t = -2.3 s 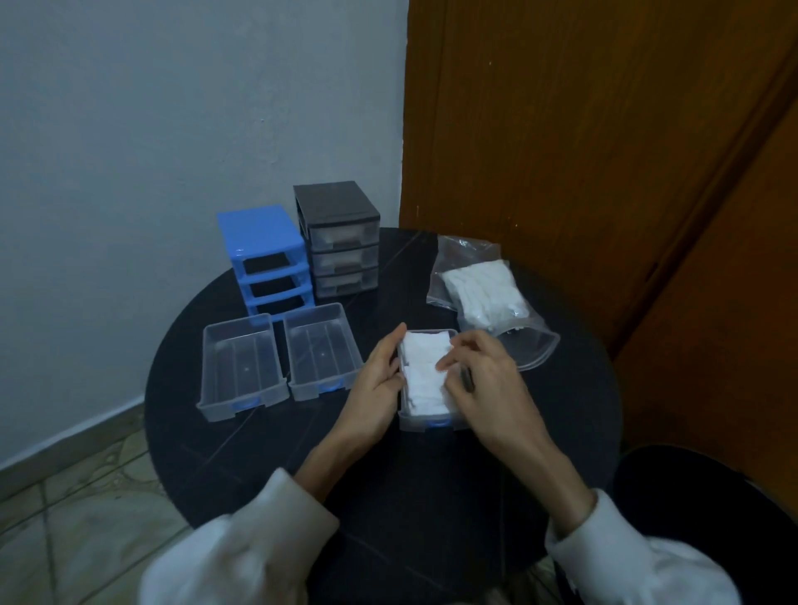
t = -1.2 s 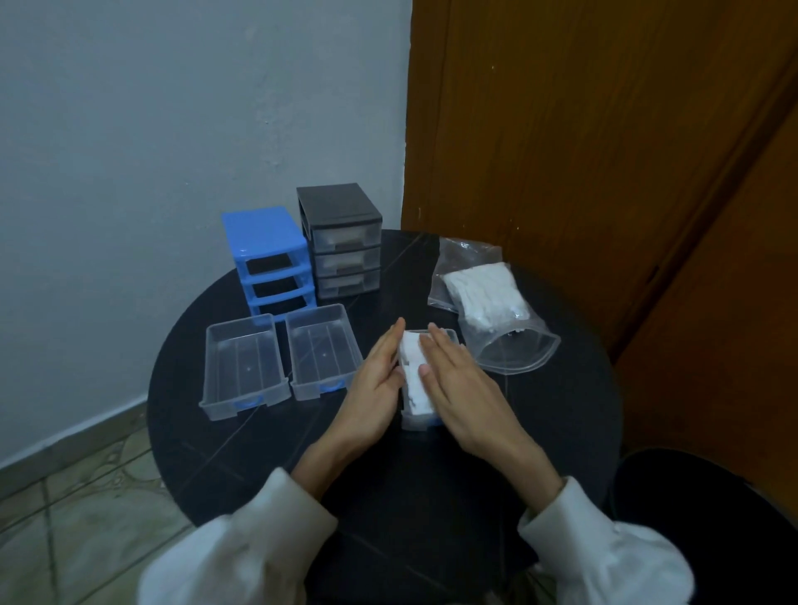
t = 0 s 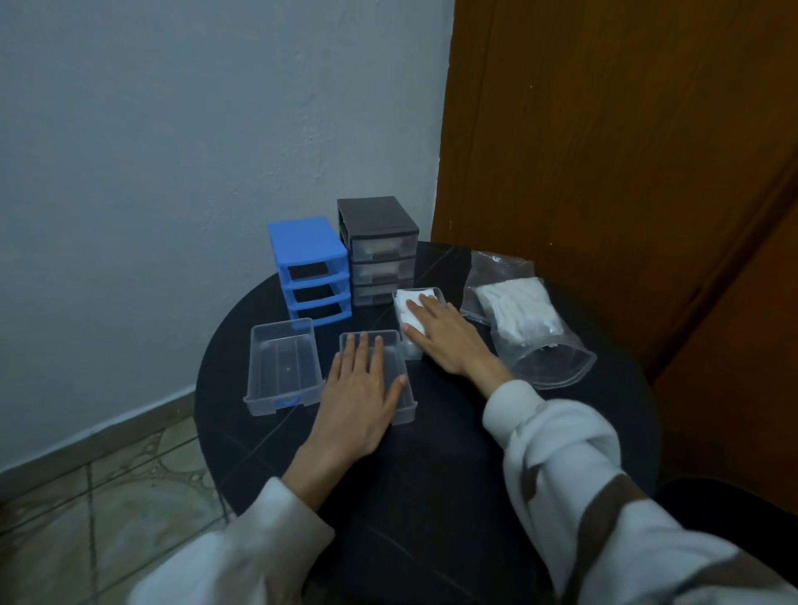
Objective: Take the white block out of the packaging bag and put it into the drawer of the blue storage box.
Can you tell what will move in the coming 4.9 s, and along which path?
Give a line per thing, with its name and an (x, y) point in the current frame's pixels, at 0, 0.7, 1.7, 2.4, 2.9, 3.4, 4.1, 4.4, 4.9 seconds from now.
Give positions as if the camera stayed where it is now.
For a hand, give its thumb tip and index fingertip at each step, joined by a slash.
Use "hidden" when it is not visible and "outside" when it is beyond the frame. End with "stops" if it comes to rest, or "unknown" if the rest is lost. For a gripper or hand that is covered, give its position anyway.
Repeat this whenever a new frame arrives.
clear plastic drawer with blue handle: (377, 377) (434, 422) (440, 417) stops
clear bag of white pads: (530, 328) (530, 328) (535, 336) (522, 300) (506, 297) (507, 311) (531, 309) (521, 305) (535, 319)
left hand: (402, 368)/(375, 326) (463, 415)/(444, 360) (529, 329)/(526, 312) (517, 309)/(518, 268) (493, 278)/(499, 276) (496, 279)/(495, 275) (511, 295)/(511, 286) (497, 295)/(498, 288) (513, 298)/(516, 290)
right hand: (406, 324)/(411, 295) (420, 313)/(418, 281) (545, 355)/(555, 295) (534, 291)/(542, 267) (528, 278)/(516, 265) (521, 280)/(519, 257) (549, 283)/(558, 255) (543, 297)/(544, 286) (553, 301)/(548, 293)

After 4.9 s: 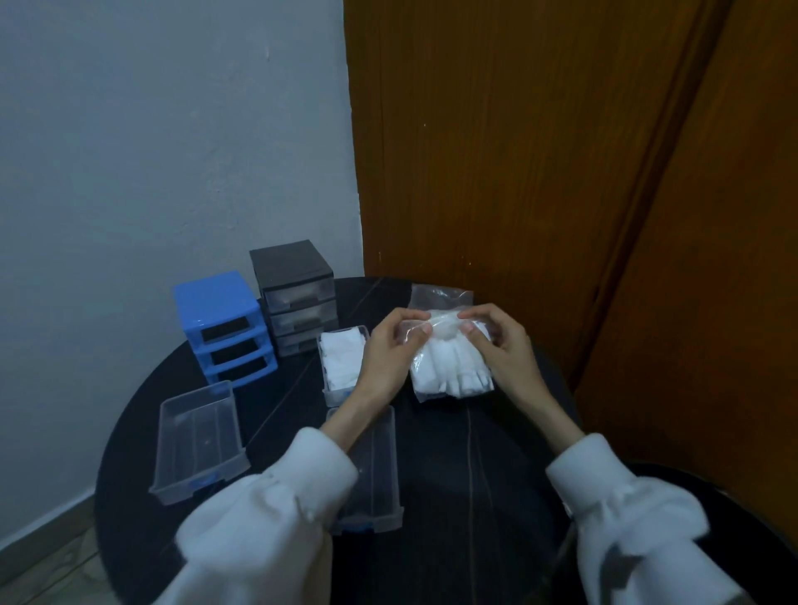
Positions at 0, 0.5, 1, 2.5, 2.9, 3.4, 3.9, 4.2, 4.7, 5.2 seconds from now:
clear bag of white pads: (448, 347) (459, 376) (459, 378) (448, 375) (448, 375) (447, 374) (447, 373) (443, 378) stops
white cotton pad block: hidden hidden hidden hidden (500, 415) (510, 420) (536, 406) (496, 406) (355, 488) (340, 510)
left hand: (427, 328)/(429, 319) (457, 370)/(457, 356) (502, 408)/(487, 382) (486, 411)/(479, 390) (484, 412)/(480, 391) (484, 412)/(477, 396) (491, 413)/(479, 367) (433, 388)/(433, 362) (327, 426)/(355, 398) (319, 433)/(348, 412)
right hand: (465, 325)/(459, 318) (467, 366)/(457, 363) (515, 396)/(511, 393) (516, 415)/(511, 415) (495, 414)/(501, 417) (507, 415)/(509, 418) (546, 399)/(548, 392) (508, 393)/(513, 380) (375, 455)/(369, 449) (352, 469)/(349, 465)

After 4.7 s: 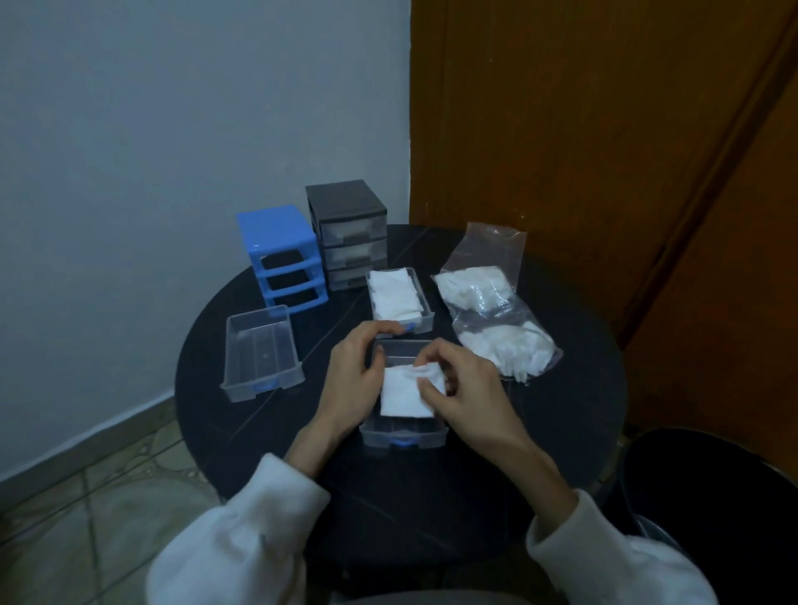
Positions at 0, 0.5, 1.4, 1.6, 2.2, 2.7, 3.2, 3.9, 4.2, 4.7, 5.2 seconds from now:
white cotton pad block: (411, 389) (397, 408) (411, 402) (411, 402) (411, 402) (411, 402) (411, 402) (411, 402) (411, 402) (411, 402) hidden
white cotton pad block: hidden hidden hidden hidden hidden (536, 356) (537, 355) (564, 357) (529, 346) (405, 388) (396, 402)
left hand: (376, 351)/(404, 328) (368, 358)/(397, 340) (390, 336)/(418, 322) (464, 326)/(482, 309) (523, 356)/(529, 329) (517, 353)/(526, 328) (523, 358)/(527, 327) (515, 360)/(528, 324) (470, 337)/(487, 298) (379, 350)/(388, 331) (373, 359)/(388, 337)
right hand: (422, 379)/(417, 372) (399, 389)/(396, 385) (492, 363)/(479, 363) (549, 363)/(544, 354) (528, 355)/(526, 348) (528, 358)/(530, 358) (517, 356)/(529, 350) (571, 357)/(571, 348) (537, 350)/(546, 332) (423, 376)/(426, 361) (410, 388)/(405, 378)

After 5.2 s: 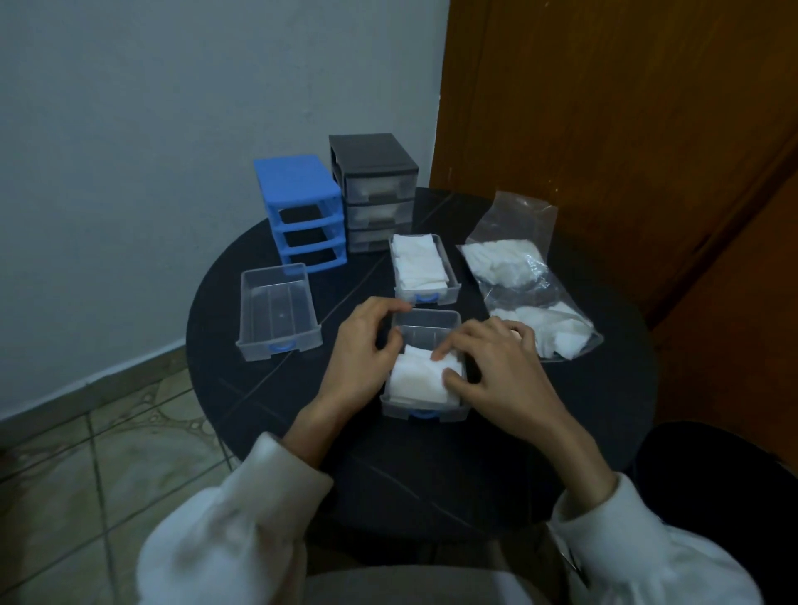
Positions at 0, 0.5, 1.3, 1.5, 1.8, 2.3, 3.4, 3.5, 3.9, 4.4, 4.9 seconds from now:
white cotton pad block: hidden hidden hidden hidden hidden (550, 343) (422, 332) (420, 334) (419, 340) (421, 342) (414, 339)
left hand: (396, 328)/(413, 306) (396, 327)/(414, 307) (521, 318)/(530, 294) (553, 340)/(556, 303) (541, 334)/(551, 305) (540, 331)/(548, 305) (392, 318)/(410, 300) (391, 318)/(411, 302) (389, 314)/(406, 298) (390, 310)/(405, 286) (533, 328)/(541, 291)
right hand: (437, 363)/(430, 351) (417, 378)/(400, 362) (567, 350)/(569, 336) (549, 347)/(553, 331) (555, 340)/(551, 334) (562, 341)/(555, 332) (442, 319)/(439, 306) (439, 322)/(431, 319) (421, 330)/(405, 320) (443, 328)/(431, 327) (553, 356)/(549, 338)

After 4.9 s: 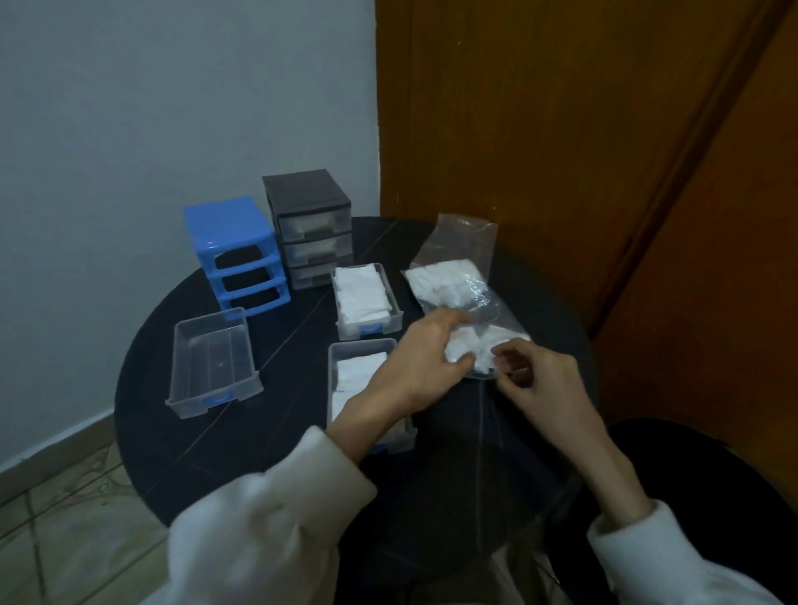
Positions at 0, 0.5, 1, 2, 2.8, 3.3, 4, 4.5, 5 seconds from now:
white cotton pad block: hidden hidden (504, 344) (507, 350) (519, 366) (503, 343) (366, 363) stops
left hand: (470, 349)/(474, 312) (458, 352)/(475, 323) (457, 353)/(475, 324) (465, 364)/(484, 329) (467, 366)/(488, 332) (455, 347)/(468, 312) (337, 357)/(352, 332) (331, 358)/(350, 329) (335, 354)/(355, 327)
right hand: (495, 374)/(490, 356) (480, 361)/(476, 357) (475, 378)/(475, 354) (519, 338)/(512, 342) (518, 363)/(528, 356) (512, 325)/(510, 319) (373, 343)/(360, 343) (363, 374)/(352, 364) (386, 354)/(372, 354)

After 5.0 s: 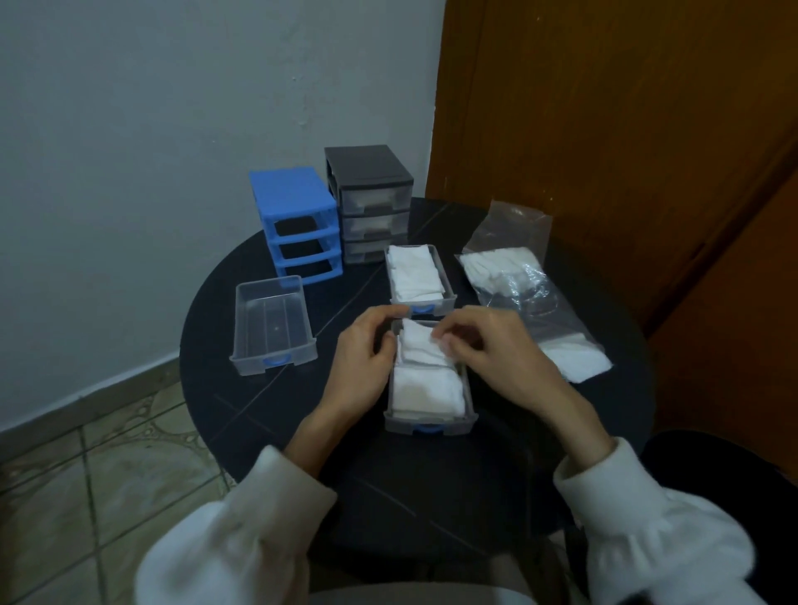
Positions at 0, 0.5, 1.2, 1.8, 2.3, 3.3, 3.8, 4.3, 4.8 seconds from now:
white cotton pad block: (537, 372) (537, 372) (542, 368) (538, 369) (537, 365) (425, 343) (422, 340) (432, 343) (432, 343)
left hand: (391, 330)/(414, 305) (505, 329)/(523, 310) (476, 325)/(512, 311) (408, 320)/(425, 301) (417, 339)/(435, 321) (395, 338)/(401, 313) (397, 337)/(404, 310) (411, 313)/(419, 287) (539, 347)/(553, 310)
right hand: (443, 335)/(429, 334) (552, 365)/(546, 365) (536, 376)/(548, 350) (535, 365)/(524, 356) (538, 362)/(524, 353) (434, 329)/(419, 326) (421, 344)/(409, 323) (476, 337)/(462, 328) (584, 362)/(598, 367)

